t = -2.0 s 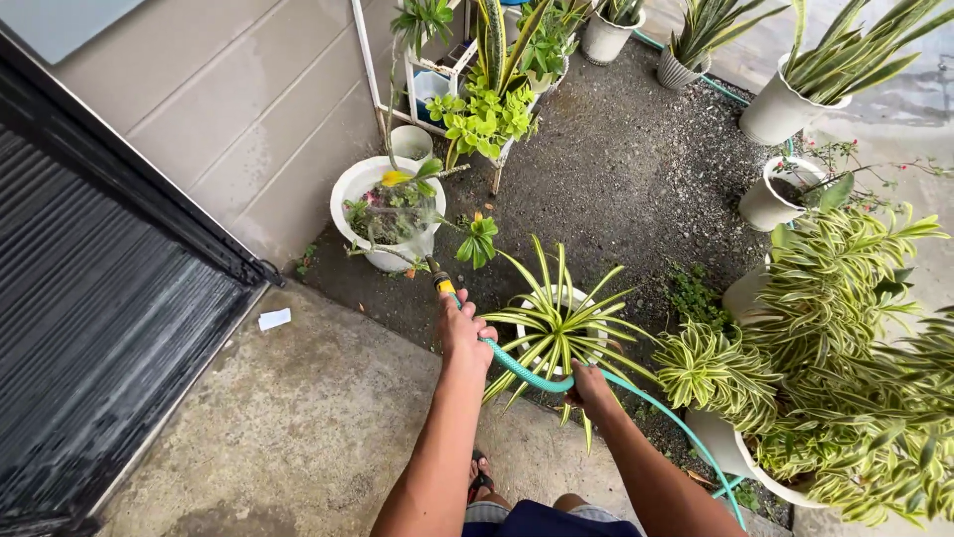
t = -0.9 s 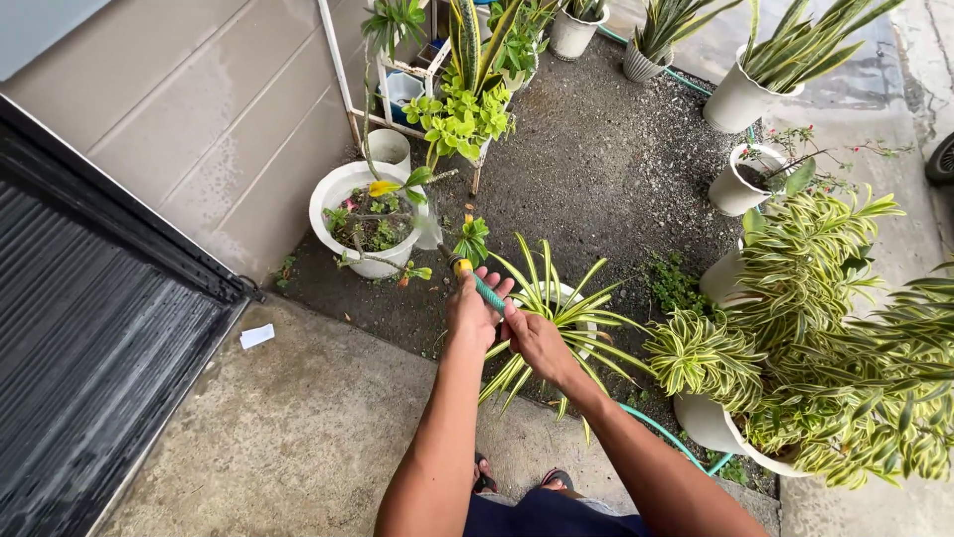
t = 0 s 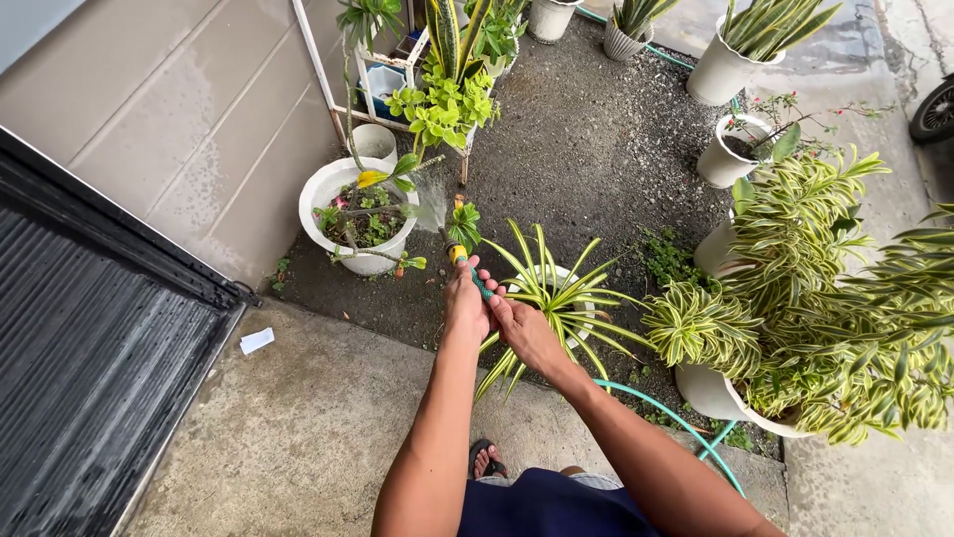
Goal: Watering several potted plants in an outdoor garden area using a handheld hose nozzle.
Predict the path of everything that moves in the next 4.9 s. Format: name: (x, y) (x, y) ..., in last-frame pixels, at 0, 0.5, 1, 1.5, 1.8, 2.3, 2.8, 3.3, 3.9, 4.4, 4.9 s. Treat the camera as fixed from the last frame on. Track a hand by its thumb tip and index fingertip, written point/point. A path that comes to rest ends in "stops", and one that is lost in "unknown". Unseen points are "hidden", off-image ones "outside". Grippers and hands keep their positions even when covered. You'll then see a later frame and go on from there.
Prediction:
teal garden hose with yellow spray nozzle: (458, 254) (451, 267) (448, 264) (512, 313) (572, 357) (610, 407) (605, 400) (596, 390) (714, 414) (867, 461) (860, 404)
left hand: (460, 263)/(476, 257) (451, 272)/(470, 268) (449, 268)/(467, 263) (510, 316)/(530, 320) (570, 358)/(583, 369) (600, 408)/(615, 414) (597, 401)/(613, 409) (590, 394)/(605, 403) (703, 419)/(717, 434) (842, 460)/(855, 482) (838, 406)/(852, 423)
right hand: (494, 297)/(497, 325) (488, 301)/(497, 336) (486, 302)/(492, 335) (546, 356)/(543, 382) (601, 402)/(600, 438) (641, 470)/(629, 495) (632, 463)/(620, 493) (612, 445)/(599, 477) (713, 475)/(682, 496) (846, 520)/(803, 522) (845, 467)/(802, 470)

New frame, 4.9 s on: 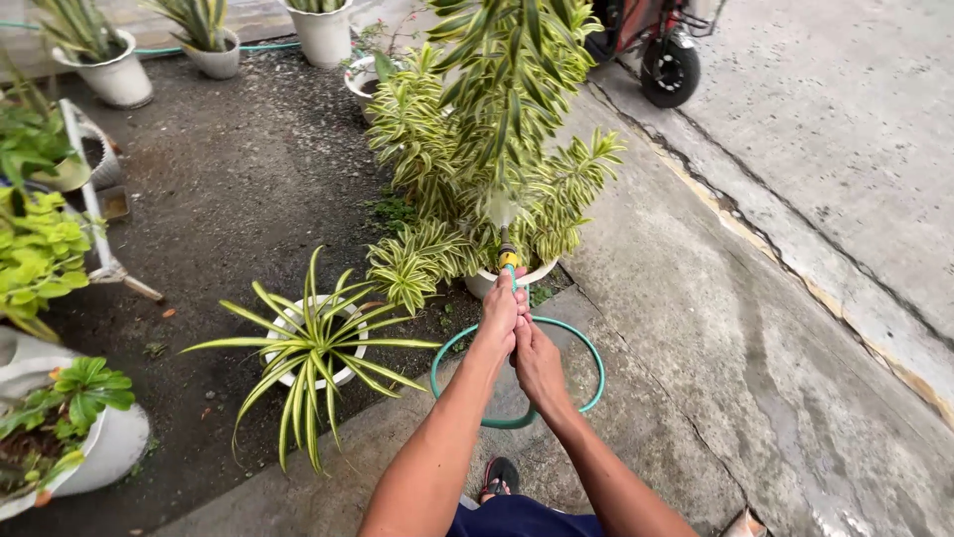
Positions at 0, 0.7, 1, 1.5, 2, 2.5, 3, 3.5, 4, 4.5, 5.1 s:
teal garden hose with yellow spray nozzle: (508, 260) (177, 242) (45, 228) (62, 221) (29, 204) outside outside outside outside outside outside
left hand: (504, 271)/(524, 271) (189, 254)/(214, 238) (62, 242)/(90, 223) (80, 232)/(106, 226) (67, 215)/(86, 214) (24, 231)/(35, 226) outside outside outside outside outside/(5, 111)
right hand: (520, 318)/(512, 338) (234, 277)/(263, 305) (117, 257)/(153, 289) (96, 233)/(128, 258) (99, 221)/(117, 241) (15, 214)/(56, 235) outside/(16, 246) (11, 208)/(37, 241) (33, 179)/(50, 208) (53, 162)/(54, 186) (58, 153)/(72, 186)

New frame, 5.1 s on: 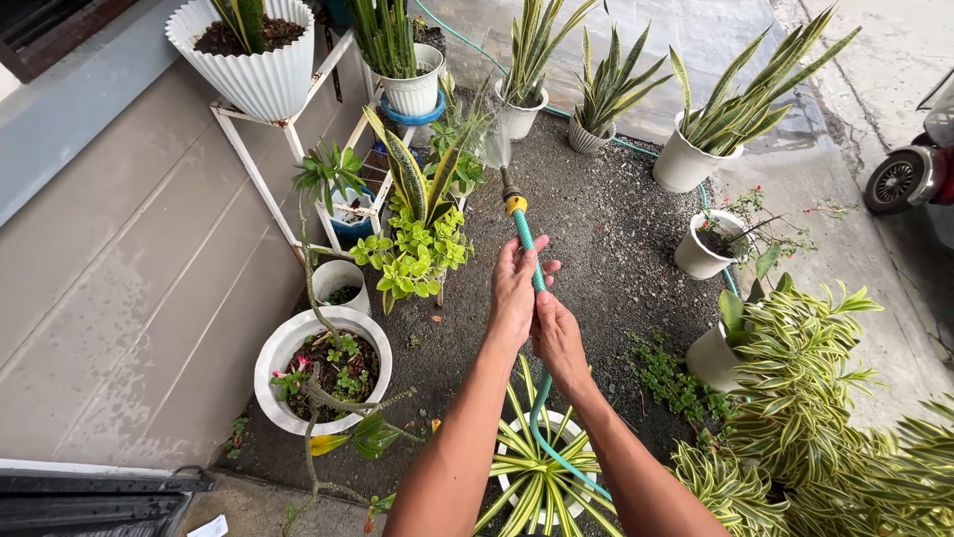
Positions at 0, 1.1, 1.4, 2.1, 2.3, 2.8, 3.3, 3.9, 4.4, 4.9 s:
teal garden hose with yellow spray nozzle: (516, 204) (450, 245) (468, 188) (496, 131) (499, 141) (500, 267) (593, 398) (604, 536) outside outside
left hand: (528, 250)/(531, 236) (479, 279)/(475, 268) (491, 241)/(495, 219) (508, 190)/(514, 166) (510, 197)/(516, 174) (514, 296)/(526, 289) (590, 421)/(602, 429) outside outside outside
right hand: (546, 295)/(529, 319) (509, 316)/(493, 330) (516, 285)/(503, 301) (527, 243)/(506, 243) (530, 245)/(509, 253) (532, 330)/(521, 356) (600, 461)/(588, 477) outside outside outside

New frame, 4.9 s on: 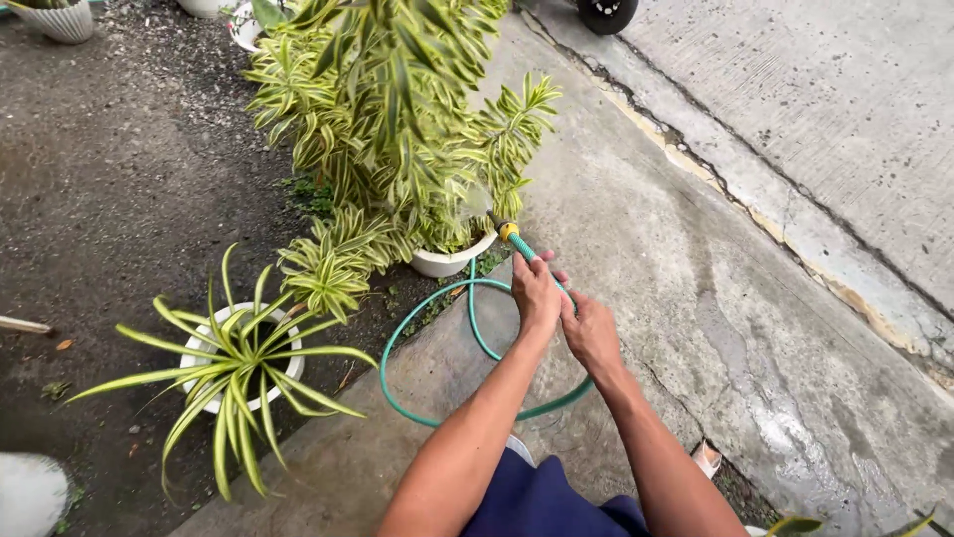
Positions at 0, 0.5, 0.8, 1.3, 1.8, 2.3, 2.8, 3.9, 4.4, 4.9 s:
teal garden hose with yellow spray nozzle: (508, 230) (559, 163) (575, 121) (579, 52) outside outside outside outside outside outside
left hand: (539, 259)/(541, 254) (591, 175)/(594, 173) (610, 133)/(607, 130) (614, 55)/(604, 53) outside outside outside outside outside outside
right hand: (563, 301)/(565, 297) (621, 209)/(617, 208) (644, 161)/(635, 159) (645, 74)/(636, 77) outside/(628, 2) outside outside outside outside outside

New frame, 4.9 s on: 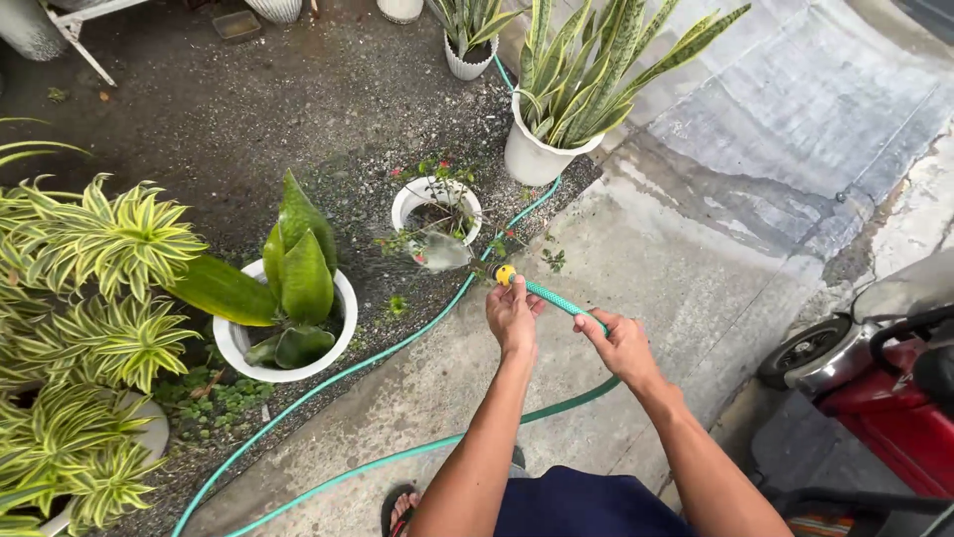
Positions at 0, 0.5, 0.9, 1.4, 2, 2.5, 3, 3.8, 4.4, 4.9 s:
teal garden hose with yellow spray nozzle: (505, 274) (590, 216) (593, 189) (638, 134) (715, 47) (720, 5) (719, 16) (706, 34) (696, 3) (694, 3)
left hand: (517, 276)/(513, 282) (596, 221)/(594, 227) (601, 194)/(596, 202) (644, 142)/(638, 150) (722, 57)/(712, 63) (726, 17)/(715, 20) (727, 25)/(717, 29) (714, 40)/(707, 46) (668, 61)/(668, 67) (652, 38)/(650, 43)
right hand: (578, 321)/(580, 331) (654, 252)/(656, 264) (660, 212)/(663, 225) (703, 155)/(702, 167) (775, 70)/(777, 79) (775, 37)/(777, 48) (774, 37)/(771, 50) (761, 46)/(758, 56) (733, 35)/(734, 43) (736, 32)/(737, 41)

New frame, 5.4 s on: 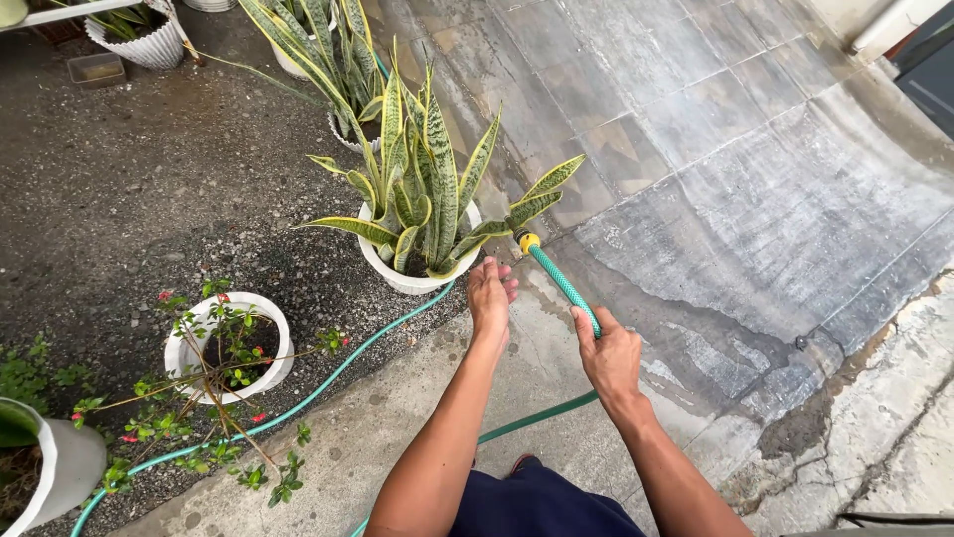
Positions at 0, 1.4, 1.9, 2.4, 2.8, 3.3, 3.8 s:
teal garden hose with yellow spray nozzle: (529, 243) (665, 204) (651, 155) (617, 116) (612, 93) (655, 27) outside
left hand: (487, 257)/(495, 258) (627, 227)/(633, 222) (627, 185)/(631, 183) (593, 143)/(601, 135) (583, 122)/(587, 113) (607, 61)/(607, 51) (588, 10)/(593, 5)
right hand: (574, 310)/(583, 319) (755, 236)/(754, 231) (737, 171)/(734, 168) (695, 117)/(689, 117) (684, 77)/(678, 77) (718, 9)/(712, 7) outside

